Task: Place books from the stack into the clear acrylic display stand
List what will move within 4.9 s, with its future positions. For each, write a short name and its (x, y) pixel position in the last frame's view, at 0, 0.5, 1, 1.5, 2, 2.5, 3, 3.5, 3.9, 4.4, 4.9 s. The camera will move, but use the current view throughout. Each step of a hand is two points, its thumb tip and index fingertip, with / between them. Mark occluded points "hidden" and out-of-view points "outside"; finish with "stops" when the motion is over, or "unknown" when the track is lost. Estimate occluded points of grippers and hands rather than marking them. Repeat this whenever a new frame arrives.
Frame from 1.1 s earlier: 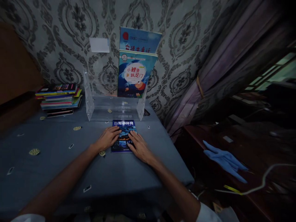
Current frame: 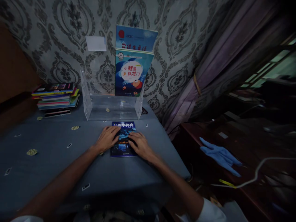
right hand: (128, 141)/(124, 135) (120, 130)/(120, 124) (126, 127)/(127, 121) (126, 128)/(126, 121) (126, 128)/(127, 121) (126, 128)/(127, 121) (126, 128)/(127, 121) (127, 130)/(129, 122) (128, 135)/(130, 126) (131, 151)/(131, 139) (131, 152)/(130, 141)

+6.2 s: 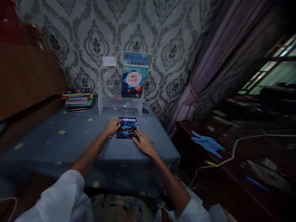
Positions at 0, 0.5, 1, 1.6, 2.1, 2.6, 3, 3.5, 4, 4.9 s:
left hand: (120, 123)/(122, 121) (120, 124)/(122, 121) (120, 123)/(123, 121) (119, 123)/(122, 121) (119, 123)/(122, 121) (121, 124)/(123, 120) (129, 123)/(130, 120) (134, 122)/(136, 119) (135, 127)/(139, 124) (137, 141)/(140, 137)

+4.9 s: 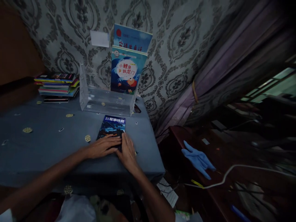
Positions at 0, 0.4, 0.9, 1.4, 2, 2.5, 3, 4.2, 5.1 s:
left hand: (117, 150)/(124, 143) (109, 128)/(112, 122) (109, 126)/(112, 119) (107, 128)/(111, 122) (101, 143)/(107, 133) (100, 144)/(106, 137) (98, 133)/(103, 127) (108, 125)/(110, 120) (108, 125)/(111, 119)
right hand: (115, 148)/(121, 133) (115, 148)/(120, 135) (118, 126)/(120, 120) (117, 127)/(119, 121) (116, 183)/(115, 150) (116, 167)/(113, 155) (122, 135)/(120, 133) (121, 130)/(125, 131) (121, 123)/(119, 116)

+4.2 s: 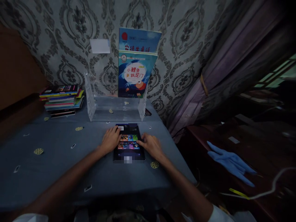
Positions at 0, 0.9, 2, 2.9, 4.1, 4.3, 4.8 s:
dark blue book with white title: (129, 142) (128, 142) (128, 142) (128, 142) (127, 151) (127, 167) (127, 151)
left hand: (120, 134)/(121, 129) (121, 134)/(122, 127) (122, 136)/(126, 130) (127, 146)/(131, 137) (125, 192)/(132, 159) (119, 201)/(133, 174) (114, 154)/(120, 140)
right hand: (136, 139)/(140, 139) (133, 130)/(129, 123) (133, 130)/(129, 124) (133, 138)/(128, 132) (136, 173)/(132, 155) (139, 197)/(132, 168) (144, 154)/(137, 152)

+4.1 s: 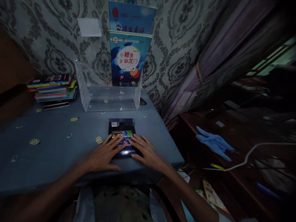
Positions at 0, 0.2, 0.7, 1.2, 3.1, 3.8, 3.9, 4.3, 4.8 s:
dark blue book with white title: (123, 138) (123, 152) (122, 136) (124, 124) (128, 79) (128, 81) stops
left hand: (121, 172)/(128, 145) (117, 180)/(128, 157) (110, 139)/(114, 127) (111, 122)/(115, 119) (118, 83)/(119, 78) (117, 81)/(117, 83) (117, 82)/(117, 84) stops
right hand: (131, 157)/(127, 141) (134, 176)/(128, 153) (137, 138)/(131, 137) (131, 128)/(131, 119) unknown

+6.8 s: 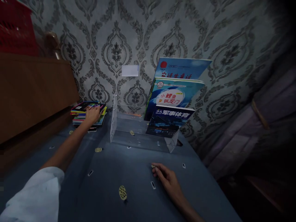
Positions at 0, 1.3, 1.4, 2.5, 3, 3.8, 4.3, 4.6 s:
black and magenta book: (88, 107) (87, 155) (87, 159) (150, 190) (150, 190) (150, 189) (148, 186) (148, 186)
left hand: (101, 112)/(100, 108) (84, 149)/(87, 144) (84, 151)/(88, 146) (130, 154)/(134, 150) (137, 163)/(141, 159) (141, 167)/(143, 159) (155, 177)/(155, 162) (159, 181)/(162, 168)
right hand: (154, 166)/(149, 165) (154, 170)/(148, 167) (154, 170)/(148, 167) (163, 165)/(157, 161) (163, 165)/(156, 160) (159, 167)/(153, 158) (162, 159)/(156, 154) (162, 160)/(155, 155)

